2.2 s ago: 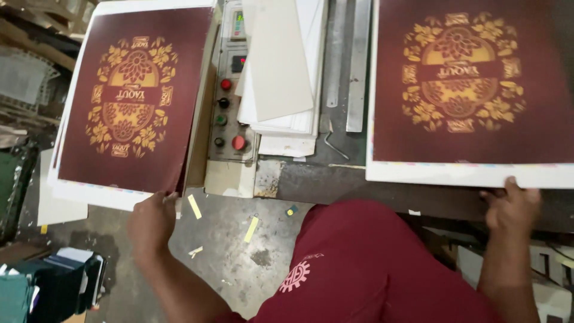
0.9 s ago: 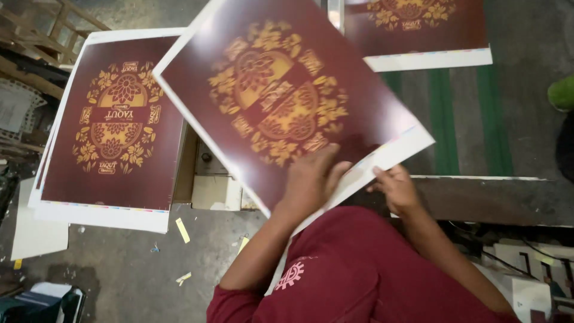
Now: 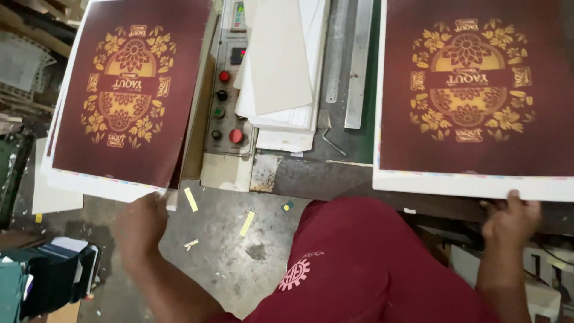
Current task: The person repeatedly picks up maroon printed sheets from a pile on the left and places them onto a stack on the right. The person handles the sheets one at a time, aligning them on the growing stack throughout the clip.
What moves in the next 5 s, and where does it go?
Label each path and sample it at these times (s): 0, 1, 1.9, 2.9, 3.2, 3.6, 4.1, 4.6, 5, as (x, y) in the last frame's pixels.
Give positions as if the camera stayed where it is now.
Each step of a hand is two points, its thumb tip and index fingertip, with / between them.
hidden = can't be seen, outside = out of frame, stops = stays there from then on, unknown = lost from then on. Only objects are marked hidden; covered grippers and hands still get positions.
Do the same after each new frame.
maroon printed sheet: (468, 83) (496, 21) hidden hidden hidden hidden hidden hidden hidden
maroon printed sheet: (126, 87) (266, 130) (467, 74) (496, 33) (496, 33) (496, 33) hidden hidden hidden
maroon printed sheet: hidden (135, 125) (166, 84) (205, 97) (285, 109) (341, 89) (475, 83) (483, 76) (496, 39)
maroon printed sheet: hidden (128, 122) (128, 122) (128, 122) (128, 122) (128, 122) (128, 122) (165, 90) (168, 95)
left hand: (165, 198)/(155, 200) (366, 152)/(358, 154) (239, 174)/(210, 163) (264, 163)/(263, 154) (370, 157)/(367, 146) (349, 163)/(344, 145) (191, 180)/(159, 176) (149, 186)/(150, 195) (139, 183)/(135, 194)
right hand: (513, 190)/(519, 179) (383, 176)/(380, 155) (523, 188)/(527, 181) (484, 151)/(487, 142) (376, 188)/(374, 165) (423, 165)/(420, 160) (526, 191)/(529, 181) (513, 179)/(520, 170) (506, 150)/(515, 143)

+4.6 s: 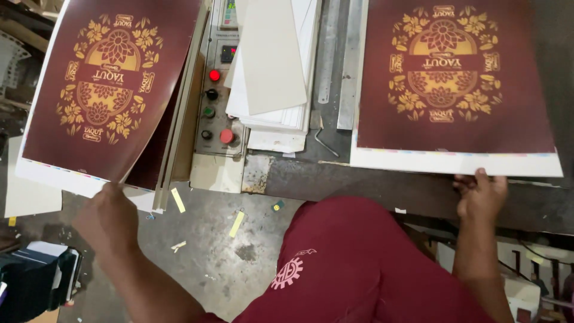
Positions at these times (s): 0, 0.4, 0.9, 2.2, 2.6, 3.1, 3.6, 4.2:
maroon printed sheet: (444, 66) (454, 31) (454, 31) hidden hidden hidden hidden hidden
maroon printed sheet: (108, 81) (115, 88) (122, 97) (448, 74) (448, 57) (443, 3) outside outside
maroon printed sheet: hidden hidden (173, 80) (173, 80) (118, 76) (109, 81) (183, 87) (357, 60)
left hand: (118, 190)/(120, 200) (106, 187)/(103, 199) (150, 146)/(145, 159) (176, 177)/(143, 177) (163, 171)/(159, 186) (163, 170)/(159, 184) (269, 150)/(266, 154) (256, 138)/(255, 131)
right hand: (481, 168)/(487, 158) (474, 140)/(481, 134) (428, 152)/(430, 139) (491, 174)/(502, 163) (481, 148)/(485, 142) (464, 72)/(460, 70) (344, 157)/(338, 140) (432, 161)/(430, 153)

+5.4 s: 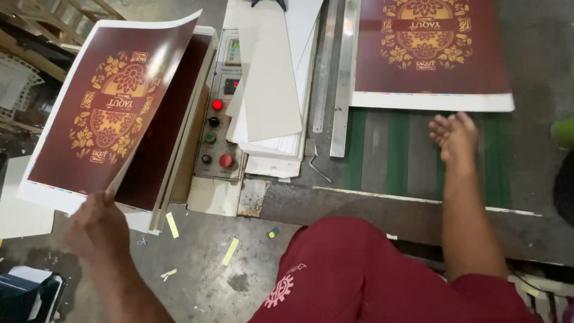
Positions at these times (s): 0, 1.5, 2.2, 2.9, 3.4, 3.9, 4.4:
maroon printed sheet: (118, 108) (437, 100) (409, 43) (409, 43) hidden hidden hidden
maroon printed sheet: (161, 144) (161, 144) (161, 144) (114, 111) (132, 95) (281, 66) (443, 34)
left hand: (106, 198)/(108, 209) (152, 204)/(116, 209) (148, 213)/(118, 207) (153, 200)/(132, 204) (131, 186)/(128, 191) (349, 161)/(353, 144) (233, 164)/(200, 151)
right hand: (453, 115)/(454, 110) (469, 192)/(475, 182) (438, 113)/(436, 110) (394, 155)/(390, 146) (385, 173)/(379, 162) (323, 187)/(320, 165) (454, 125)/(453, 120)

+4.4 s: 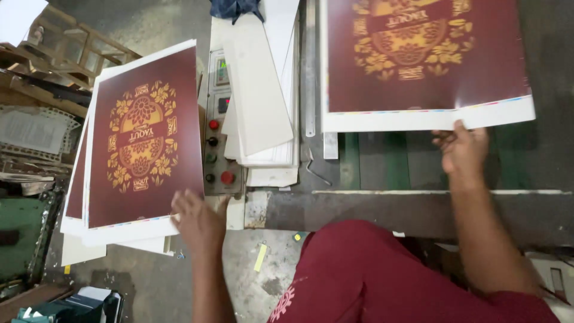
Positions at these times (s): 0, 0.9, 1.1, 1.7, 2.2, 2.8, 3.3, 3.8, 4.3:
maroon printed sheet: (414, 31) outside outside hidden hidden hidden hidden hidden hidden
maroon printed sheet: (142, 139) (130, 119) (152, 85) (305, 77) (358, 48) (346, 61) (334, 54) (153, 89) (115, 110)
left hand: (225, 196)/(191, 190) (143, 209)/(146, 219) (215, 146)/(214, 150) (255, 151)/(248, 147) (219, 160)/(212, 161) (210, 159)/(194, 166) (247, 176)/(247, 170) (149, 199)/(142, 195) (67, 195)/(45, 199)
right hand: (457, 118)/(456, 112) (429, 32)/(430, 30) (366, 92)/(362, 86) (402, 132)/(402, 130) (435, 114)/(432, 114) (420, 131)/(413, 128) (407, 137)/(404, 132) (268, 168)/(260, 162) (203, 188)/(205, 166)

